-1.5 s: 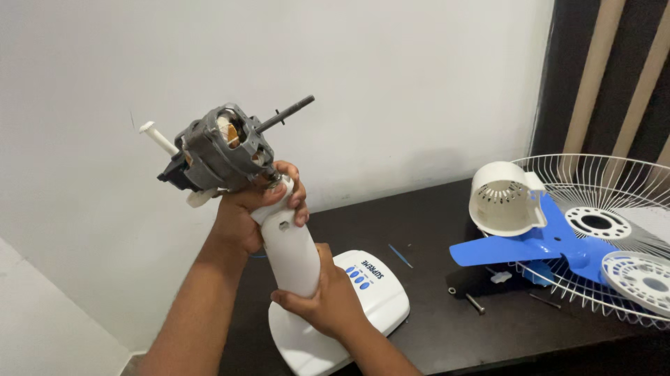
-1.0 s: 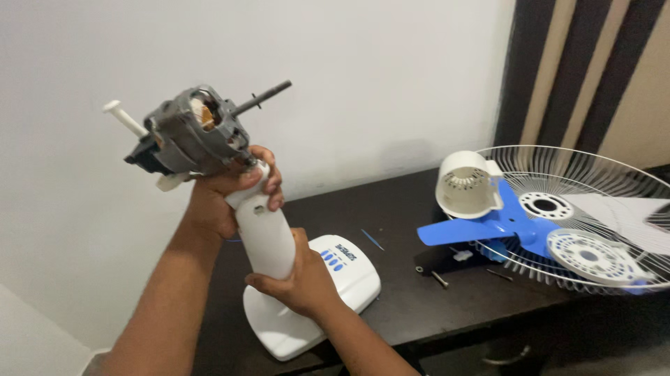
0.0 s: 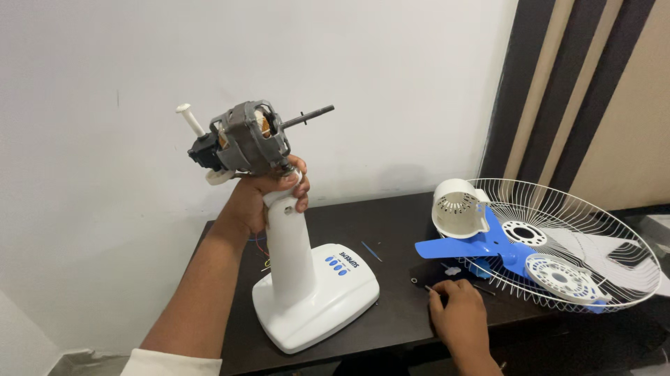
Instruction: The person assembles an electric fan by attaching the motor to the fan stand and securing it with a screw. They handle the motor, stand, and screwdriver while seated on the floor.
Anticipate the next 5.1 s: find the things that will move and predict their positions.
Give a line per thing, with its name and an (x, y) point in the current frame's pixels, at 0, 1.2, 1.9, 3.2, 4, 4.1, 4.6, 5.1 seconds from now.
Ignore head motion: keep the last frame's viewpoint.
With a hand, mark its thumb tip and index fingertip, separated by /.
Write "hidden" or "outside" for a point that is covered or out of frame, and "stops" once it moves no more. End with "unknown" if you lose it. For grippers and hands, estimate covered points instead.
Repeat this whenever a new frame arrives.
grey fan motor: (249, 138) (240, 147) (234, 146) (236, 147) (228, 145) (227, 145) (220, 149) (226, 150)
white fan stand: (297, 274) (306, 238) (304, 239) (301, 239) (287, 242) stops
left hand: (295, 179)/(300, 174) (290, 187)/(299, 175) (285, 189)/(292, 179) (288, 187)/(299, 176) (281, 184)/(293, 172) stops
right hand: (431, 294)/(437, 291) (274, 195)/(256, 185) (286, 170)/(284, 171) (271, 200)/(262, 182) (271, 192)/(255, 200) (269, 191)/(254, 200) (273, 186)/(255, 191) (273, 192)/(256, 192)

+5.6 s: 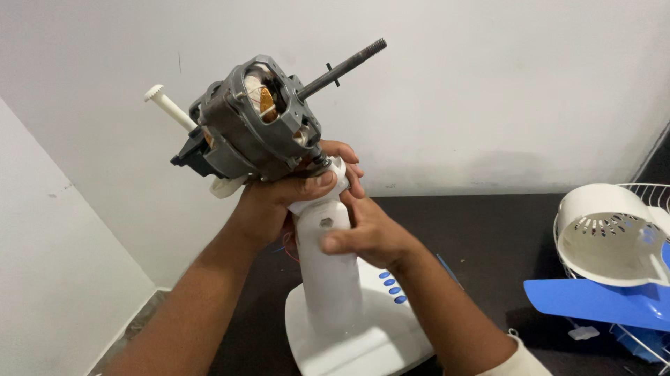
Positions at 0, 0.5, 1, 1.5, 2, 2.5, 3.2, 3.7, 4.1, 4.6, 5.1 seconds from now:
grey fan motor: (253, 121) (250, 132) (273, 134) (275, 140) (277, 136) (287, 145) (246, 159) (257, 187) (274, 180) (276, 144) (283, 131)
white fan stand: (335, 287) (328, 289) (324, 290) (304, 308) (322, 309) (301, 352) (299, 345) (328, 347) (335, 369) (329, 369) (315, 362)
metal bolt: hidden hidden hidden hidden hidden hidden hidden (370, 267) (377, 263) (379, 294) (347, 299)
left hand: (332, 182)/(349, 162) (336, 181)/(340, 165) (343, 181)/(343, 173) (324, 176)/(325, 180) (320, 173)/(321, 181) (320, 190)/(327, 196) (312, 189)/(308, 195) (342, 221)/(331, 194) (360, 211)/(343, 182) (355, 203)/(329, 171) (349, 205)/(331, 178)
right hand: (330, 242)/(312, 176) (314, 238)/(303, 175) (275, 273)/(328, 228) (291, 308)/(303, 252) (304, 318)/(320, 243) (279, 269)/(281, 250) (306, 266)/(303, 253) (355, 258)/(353, 250) (369, 277)/(379, 258) (362, 302)/(377, 281) (346, 304)/(360, 288)

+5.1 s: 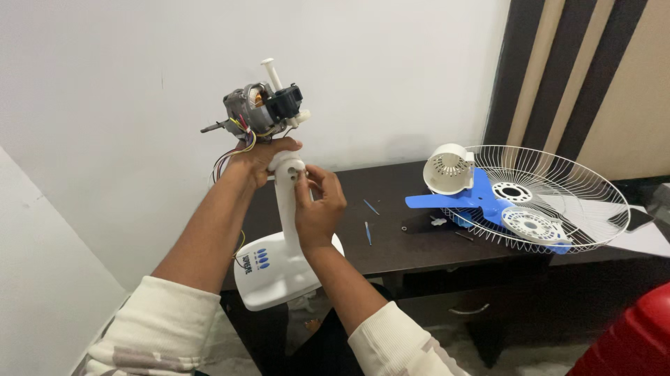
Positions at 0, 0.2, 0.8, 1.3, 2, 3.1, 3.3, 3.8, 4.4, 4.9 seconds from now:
grey fan motor: (259, 111) (257, 115) (251, 111) (255, 114) (259, 115) (264, 118) (271, 116) (262, 120) (264, 125) (264, 118)
metal bolt: (300, 173) (298, 175) (292, 178) (288, 174) (287, 172) (287, 174) (289, 172) stops
right hand: (300, 174)/(306, 169) (297, 179)/(305, 173) (291, 182)/(298, 179) (287, 179)/(291, 177) (281, 181)/(280, 176) (289, 174)/(292, 180) (289, 177)/(291, 177) (296, 164)/(293, 168) (295, 171)/(295, 170) (296, 170)/(295, 170)

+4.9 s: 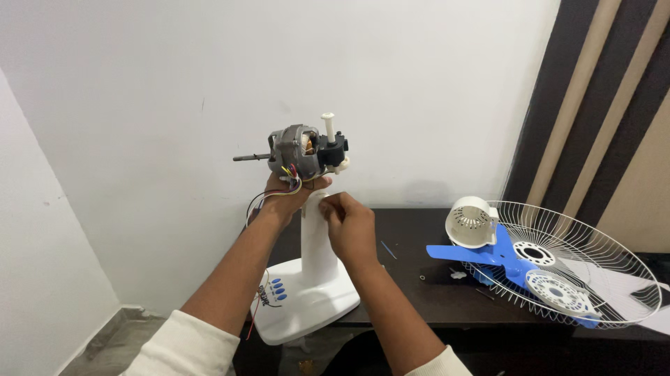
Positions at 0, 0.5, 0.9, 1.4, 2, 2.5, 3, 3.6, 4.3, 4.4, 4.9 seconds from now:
grey fan motor: (303, 151) (303, 154) (300, 156) (305, 156) (289, 162) (281, 166) (285, 158) (301, 145) (297, 144) (294, 143) (298, 147)
white fan stand: (316, 269) (316, 270) (319, 272) (325, 271) (320, 272) (328, 275) (328, 270) (323, 258) (312, 253) (310, 253) (303, 265)
metal bolt: (321, 203) (321, 207) (324, 209) hidden hidden (328, 216) (329, 209) hidden hidden hidden hidden
left hand: (329, 183)/(319, 170) (330, 183)/(319, 172) (332, 184)/(322, 174) (339, 185)/(328, 174) (330, 184)/(319, 176) (325, 185)/(320, 180) (328, 175)/(321, 186) (347, 210)/(319, 205) (324, 210)/(296, 194) (319, 209)/(292, 193) (312, 221)/(290, 201)
right hand: (327, 206)/(326, 206) (321, 212)/(330, 212) (324, 211)/(323, 194) (336, 208)/(328, 199) (333, 209)/(331, 197) (320, 228)/(331, 208) (324, 251)/(332, 242) (313, 260)/(330, 242) (400, 266)/(407, 255) (419, 269)/(423, 263) (419, 278)/(423, 271)

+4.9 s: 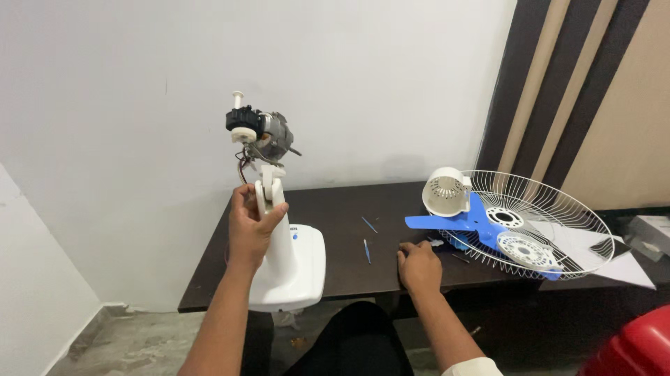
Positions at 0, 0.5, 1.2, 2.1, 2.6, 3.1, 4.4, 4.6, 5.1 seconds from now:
grey fan motor: (264, 133) (274, 139) (276, 140) (284, 138) (281, 138) (278, 139) (279, 137) (281, 129) (279, 140)
white fan stand: (281, 251) (279, 258) (281, 261) (294, 252) (296, 251) (293, 253) (294, 247) (296, 242) (293, 262)
small metal nut: hidden hidden hidden hidden (327, 188) (295, 190) hidden hidden hidden
left hand: (285, 207)/(261, 188) (276, 215)/(259, 193) (280, 218)/(257, 196) (298, 217)/(272, 200) (306, 213)/(277, 194) (309, 215)/(274, 197) (314, 211)/(275, 191) (313, 207)/(276, 187) (312, 220)/(273, 198)
right hand: (399, 253)/(403, 246) (399, 255)/(400, 252) (400, 280)/(401, 267) (408, 183)/(408, 176) (333, 194)/(332, 191) (303, 198)/(302, 192) (306, 185)/(305, 194) (307, 179)/(307, 190) (304, 197)/(303, 196)

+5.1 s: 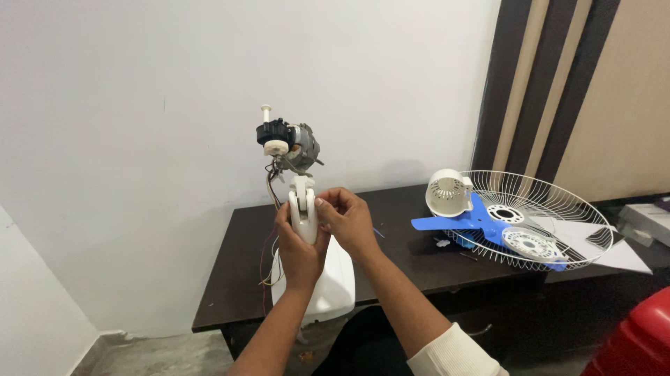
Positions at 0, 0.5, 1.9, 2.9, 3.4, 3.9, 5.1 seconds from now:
grey fan motor: (291, 145) (290, 147) (289, 150) (294, 158) (322, 168) (328, 161) (312, 167)
white fan stand: (312, 266) (311, 258) (306, 258) (292, 268) (291, 272) (305, 257) (305, 271)
left hand: (328, 223)/(287, 204) (328, 225)/(287, 206) (317, 221)/(285, 205) (284, 210)/(261, 203) (277, 212)/(287, 202) (289, 207)/(272, 193) (311, 203)/(289, 191)
right hand: (319, 200)/(317, 199) (318, 203)/(314, 202) (303, 230)/(308, 203) (299, 296)/(308, 272) (298, 298)/(319, 260) (298, 278)/(322, 251) (304, 296)/(328, 264)

